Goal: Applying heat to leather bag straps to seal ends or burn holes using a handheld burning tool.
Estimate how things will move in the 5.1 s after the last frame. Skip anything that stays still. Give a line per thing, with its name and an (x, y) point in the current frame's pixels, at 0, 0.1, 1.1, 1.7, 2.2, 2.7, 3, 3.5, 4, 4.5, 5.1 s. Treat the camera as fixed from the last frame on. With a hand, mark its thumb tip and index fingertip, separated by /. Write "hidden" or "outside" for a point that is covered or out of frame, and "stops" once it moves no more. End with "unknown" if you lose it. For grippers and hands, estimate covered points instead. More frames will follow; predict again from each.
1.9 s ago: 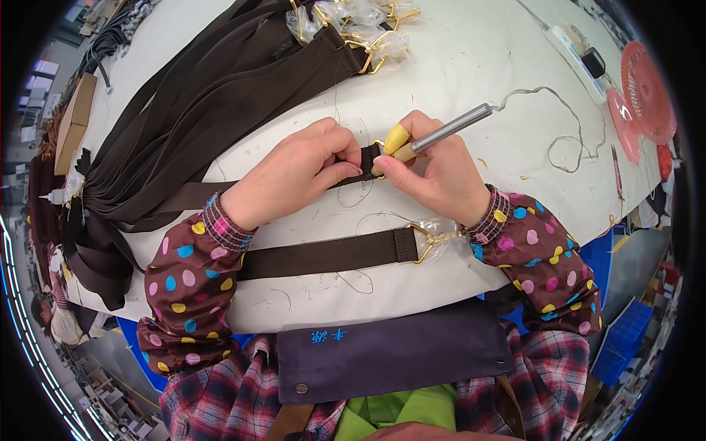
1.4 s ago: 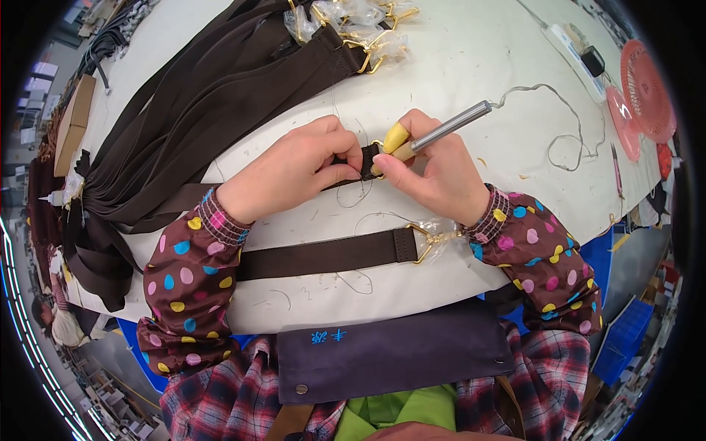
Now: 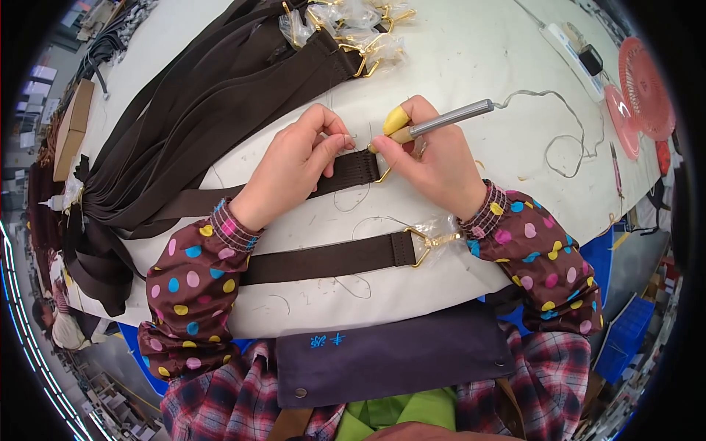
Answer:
handheld burning tool: (438, 122) (438, 122) (432, 121) (438, 118) (441, 123) (438, 133) (436, 137) (433, 141) (430, 143) (428, 143) (431, 137)
left hand: (345, 140)/(338, 142) (345, 138)/(338, 141) (348, 153)/(340, 149) (340, 159)/(322, 146) (316, 194)/(305, 181) (310, 186)/(316, 175) (335, 184)/(337, 165) (339, 180)/(331, 170) (341, 176)/(332, 169) stops
right hand: (375, 143)/(399, 128) (375, 143)/(398, 129) (368, 146)/(392, 128) (377, 137)/(394, 122) (367, 147)/(385, 128) (370, 160)/(387, 141) (370, 170)/(386, 152) stops

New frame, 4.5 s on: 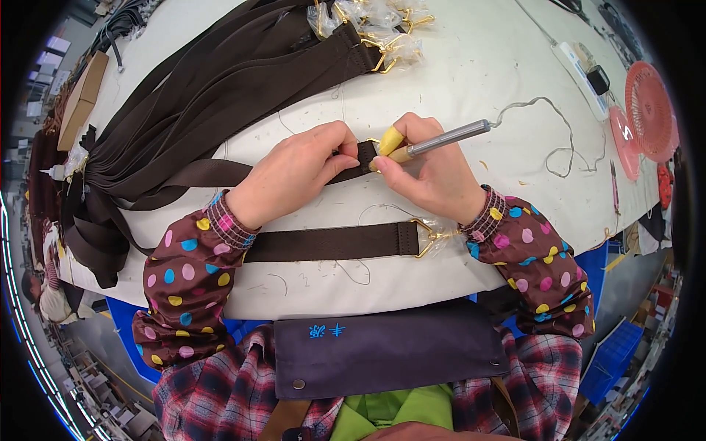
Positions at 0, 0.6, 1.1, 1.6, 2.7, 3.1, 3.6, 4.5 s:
handheld burning tool: (439, 141) (442, 136) (438, 135) (447, 130) (444, 129) (433, 123) (431, 125) (434, 118)
brown strap with gold clasp: (355, 168) (353, 170) (349, 170) (349, 170) (345, 169) stops
left hand: (351, 164)/(344, 154) (350, 162)/(342, 153) (350, 159)/(342, 151) (350, 157)/(347, 143) (355, 151)/(351, 148) (351, 139)/(343, 140) unknown
right hand: (378, 162)/(396, 147) (379, 160)/(396, 144) (376, 161)/(392, 145) (383, 152)/(400, 135) (381, 153)/(397, 138) (372, 141)/(390, 127) (371, 143)/(390, 128) (376, 135)/(393, 123)

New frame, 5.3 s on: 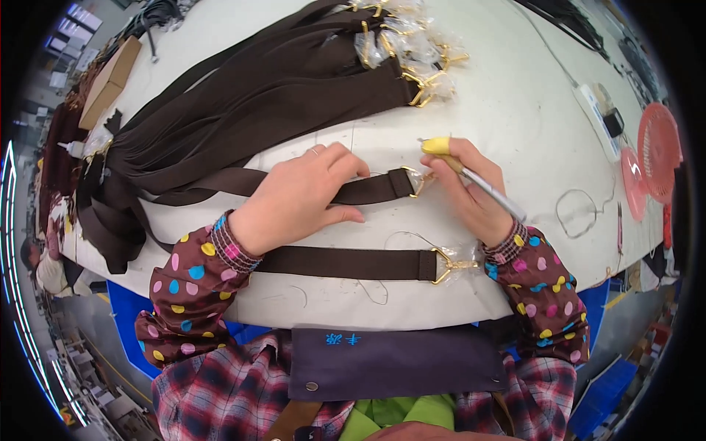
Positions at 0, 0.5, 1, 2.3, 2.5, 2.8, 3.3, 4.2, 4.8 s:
handheld burning tool: (474, 179) (464, 242) (451, 238) (481, 171) (501, 179) (486, 178) (487, 174) (497, 177) (479, 183)
brown strap with gold clasp: (359, 192) (346, 256) stops
brown strap with gold clasp: (355, 96) (355, 96) (364, 89) (390, 194) (391, 186) (398, 186) (400, 185) (385, 186) (395, 185)
left hand: (358, 205)/(360, 174) (324, 281)/(334, 254) (362, 94)/(356, 74) (405, 206)/(408, 191) (404, 202)/(400, 191) (393, 189)/(391, 183) (387, 207)/(386, 200) (403, 202)/(397, 191) (389, 188)/(389, 182)
right hand: (429, 163)/(433, 151) (432, 231)/(428, 231) (421, 229)/(421, 223) (449, 160)/(448, 139) (456, 167)/(451, 152) (430, 185)/(445, 177) (438, 179)/(452, 175) (446, 176)/(460, 173) (427, 186)/(449, 179)

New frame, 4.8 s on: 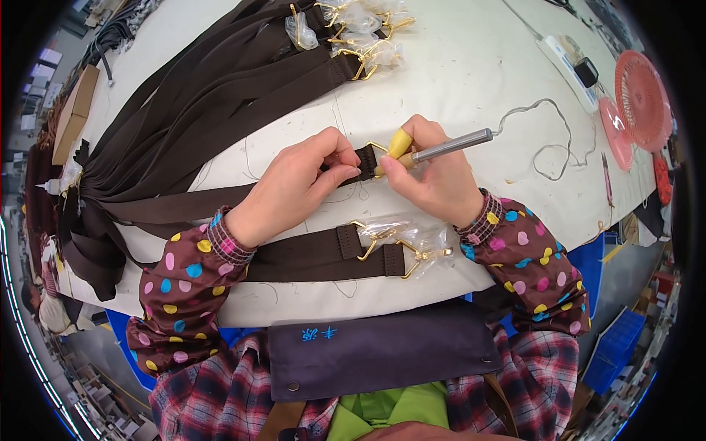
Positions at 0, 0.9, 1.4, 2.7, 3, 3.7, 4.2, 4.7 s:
handheld burning tool: (439, 150) (441, 145) (438, 147) (430, 132) (428, 132) (428, 125) (432, 123) (428, 127)
brown strap with gold clasp: (357, 165) (356, 164) (339, 166) (340, 173) stops
left hand: (345, 170)/(343, 164) (329, 198)/(339, 187) (345, 182)/(347, 170) (346, 148)/(338, 142) (346, 147)/(338, 141) (342, 151)/(335, 139) (349, 158)/(338, 148) (341, 143)/(325, 138)
right hand: (382, 162)/(405, 150) (378, 165)/(397, 154) (376, 163)/(397, 152) (372, 143)/(395, 132) (373, 142)/(397, 132) (371, 136)/(392, 128) (375, 134)/(395, 129) (369, 140)/(391, 131)

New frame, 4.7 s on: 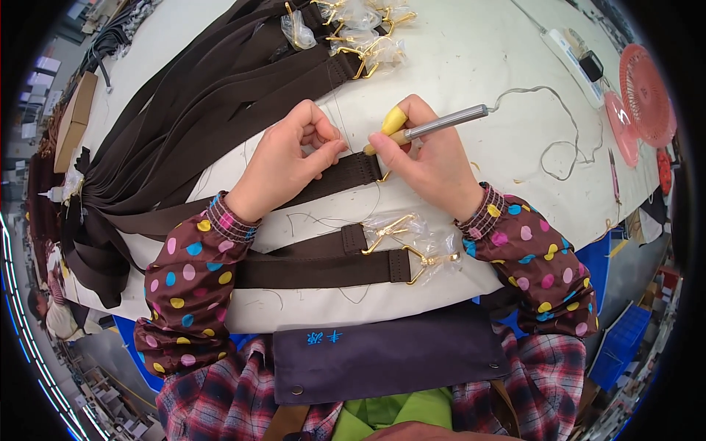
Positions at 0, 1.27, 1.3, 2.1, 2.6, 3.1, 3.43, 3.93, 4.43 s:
handheld burning tool: (431, 126) (460, 120) (462, 121) (446, 143) (439, 146) (436, 146) (450, 141) (446, 139) (442, 140)
brown strap with gold clasp: (342, 175) (351, 164) (353, 159) (358, 164) (357, 163) (357, 163) (357, 163) (347, 176) (344, 175)
left hand: (342, 144)/(325, 140) (339, 180)/(321, 157) (338, 179)/(323, 160) (347, 176)/(347, 158) (346, 174)/(339, 164) (344, 172)/(338, 161) (352, 172)/(359, 154) (357, 169)/(357, 157) (357, 169)/(357, 157)
right hand: (371, 141)/(393, 130) (393, 123)/(412, 115) (394, 123)/(414, 116) (381, 158)/(400, 147) (375, 162)/(396, 149) (374, 162)/(397, 150) (392, 153)/(409, 146) (383, 156)/(404, 147) (382, 157)/(403, 148)

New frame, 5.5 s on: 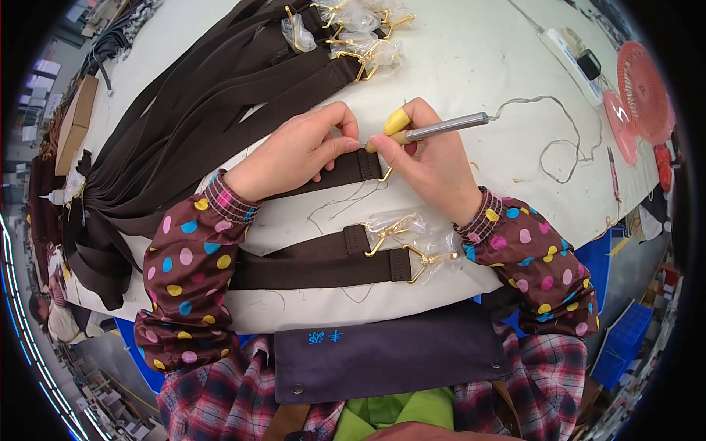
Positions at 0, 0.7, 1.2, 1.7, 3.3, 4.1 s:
handheld burning tool: (432, 129) (452, 124) (439, 123) (435, 124) (448, 125) (417, 144)
brown strap with gold clasp: (342, 171) (354, 172) (348, 170) (347, 170) (330, 212) (330, 212)
brown strap with gold clasp: (312, 89) (312, 89) (312, 89) (312, 89) (343, 154) (343, 161)
left hand: (357, 145)/(346, 142) (365, 144)/(353, 136) (362, 141)/(349, 144) (361, 142)/(349, 144) (339, 157)/(334, 149) (335, 162)/(333, 142)
right hand: (372, 140)/(398, 132) (393, 123)/(414, 123) (381, 132)/(401, 129) (379, 133)/(400, 127) (412, 129)/(410, 96) (392, 157)/(394, 130)

